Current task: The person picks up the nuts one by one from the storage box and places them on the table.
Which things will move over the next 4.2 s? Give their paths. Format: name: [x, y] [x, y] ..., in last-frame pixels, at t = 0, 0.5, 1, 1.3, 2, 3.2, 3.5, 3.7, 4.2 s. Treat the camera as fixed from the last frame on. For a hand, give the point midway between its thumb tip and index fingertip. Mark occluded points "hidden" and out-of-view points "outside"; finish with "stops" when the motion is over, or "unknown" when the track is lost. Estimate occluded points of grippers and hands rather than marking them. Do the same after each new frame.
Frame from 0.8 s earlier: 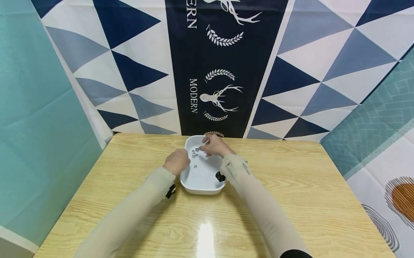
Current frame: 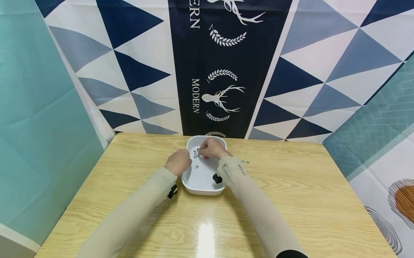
small metal nut: [199, 156] [199, 155] [199, 155] [198, 155] [198, 155] [205, 147] [214, 146] [220, 146] [228, 150]
right hand: [207, 153] [205, 154] [204, 155] [204, 156] [204, 157] [213, 147] [221, 145] [227, 147] [235, 150]

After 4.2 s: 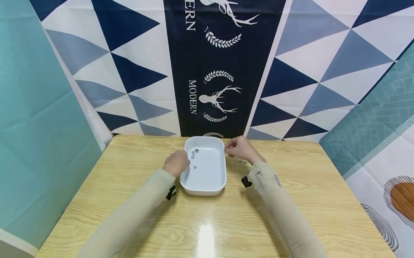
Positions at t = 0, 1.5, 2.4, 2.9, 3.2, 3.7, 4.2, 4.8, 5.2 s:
small metal nut: [225, 150] [247, 161] [250, 163] stops
right hand: [232, 150] [255, 161] [256, 164] [257, 164] [258, 163] [260, 154] [257, 144] [245, 135] [234, 134]

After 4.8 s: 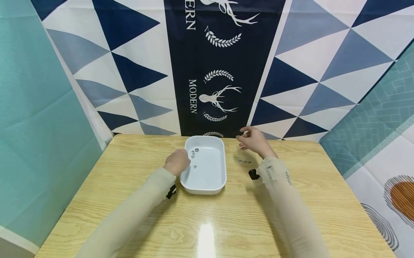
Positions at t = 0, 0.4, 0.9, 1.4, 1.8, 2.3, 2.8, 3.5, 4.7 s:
right hand: [245, 134] [233, 133] [221, 136] [212, 140] [208, 145] [203, 158] [202, 165] stops

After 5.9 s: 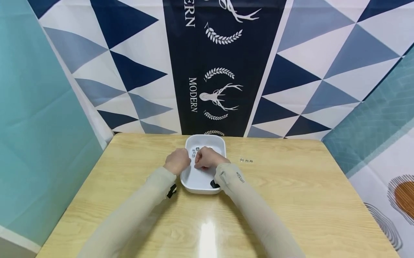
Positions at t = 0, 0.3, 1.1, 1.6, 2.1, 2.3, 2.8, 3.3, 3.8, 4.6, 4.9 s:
small metal nut: [195, 166] [196, 167] [197, 167] [196, 168] [197, 165] [198, 164] [207, 152] [228, 141] [248, 150] [255, 163] [255, 163]
right hand: [203, 167] [204, 167] [204, 167] [204, 167] [205, 165] [206, 163] [215, 151] [236, 142] [255, 150] [263, 163] [262, 163]

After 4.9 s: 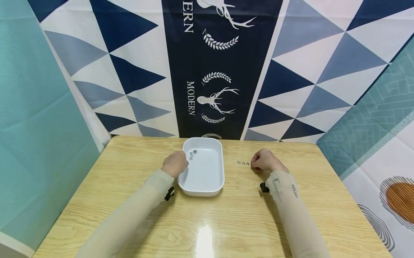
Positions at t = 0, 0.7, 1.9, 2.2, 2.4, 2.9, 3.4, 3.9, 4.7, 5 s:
right hand: [259, 166] [259, 163] [260, 154] [256, 144] [250, 136] [231, 132] [215, 138] [205, 147] [198, 156] [199, 157]

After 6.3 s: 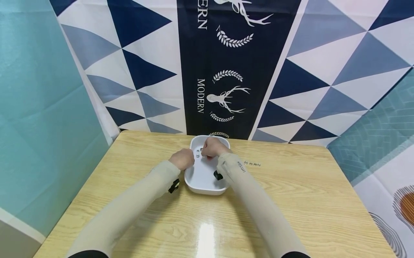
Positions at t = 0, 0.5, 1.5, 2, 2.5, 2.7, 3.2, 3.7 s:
small metal nut: [202, 154] [204, 150] [230, 146] [247, 152] [257, 160] [259, 162] [261, 165] [262, 165]
right hand: [211, 155] [212, 151] [240, 147] [257, 153] [266, 160] [268, 162] [268, 167] [269, 167]

